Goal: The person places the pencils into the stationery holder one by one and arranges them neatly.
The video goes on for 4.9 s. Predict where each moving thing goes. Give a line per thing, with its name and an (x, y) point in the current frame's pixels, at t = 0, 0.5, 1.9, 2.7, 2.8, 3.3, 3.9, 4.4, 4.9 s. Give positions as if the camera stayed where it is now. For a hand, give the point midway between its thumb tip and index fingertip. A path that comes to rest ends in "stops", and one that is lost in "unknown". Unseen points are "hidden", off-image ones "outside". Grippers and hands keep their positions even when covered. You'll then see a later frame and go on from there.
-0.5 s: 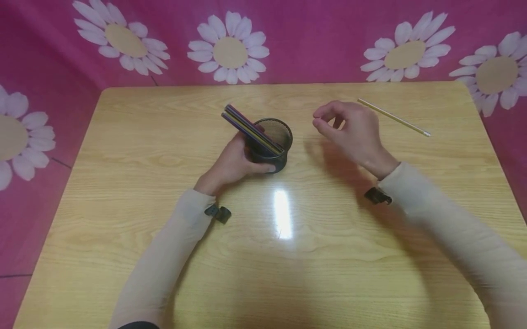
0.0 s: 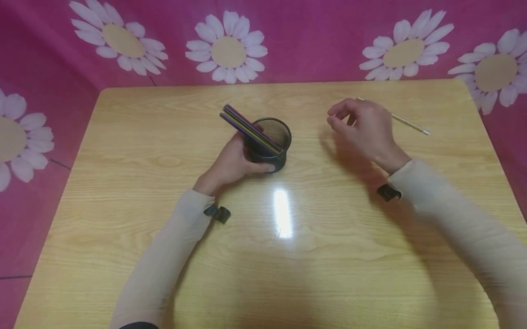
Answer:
yellow pencil with silver end: (393, 116) (393, 116) (393, 116) (392, 115) (392, 115) (392, 115) (395, 116) (388, 120) (372, 125)
right hand: (331, 118) (343, 119) (375, 114) (384, 111) (384, 110) (384, 112) (387, 113) (381, 120) (368, 123)

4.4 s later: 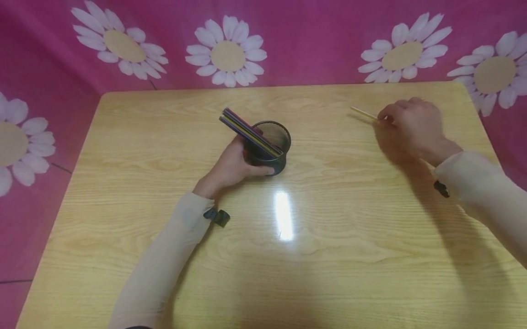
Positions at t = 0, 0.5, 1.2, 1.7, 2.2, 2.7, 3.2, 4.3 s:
yellow pencil with silver end: (387, 122) (371, 128) (363, 126) (348, 126) (329, 126) (315, 123) (305, 122) (266, 99)
right hand: (380, 122) (367, 125) (359, 123) (345, 123) (327, 124) (314, 121) (306, 119) (273, 100)

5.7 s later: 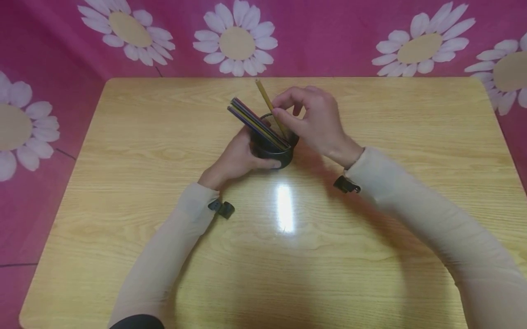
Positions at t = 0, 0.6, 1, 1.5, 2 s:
yellow pencil with silver end: (273, 111) (268, 114) (265, 118) stops
right hand: (277, 110) (272, 113) (268, 117) (267, 117) (273, 115)

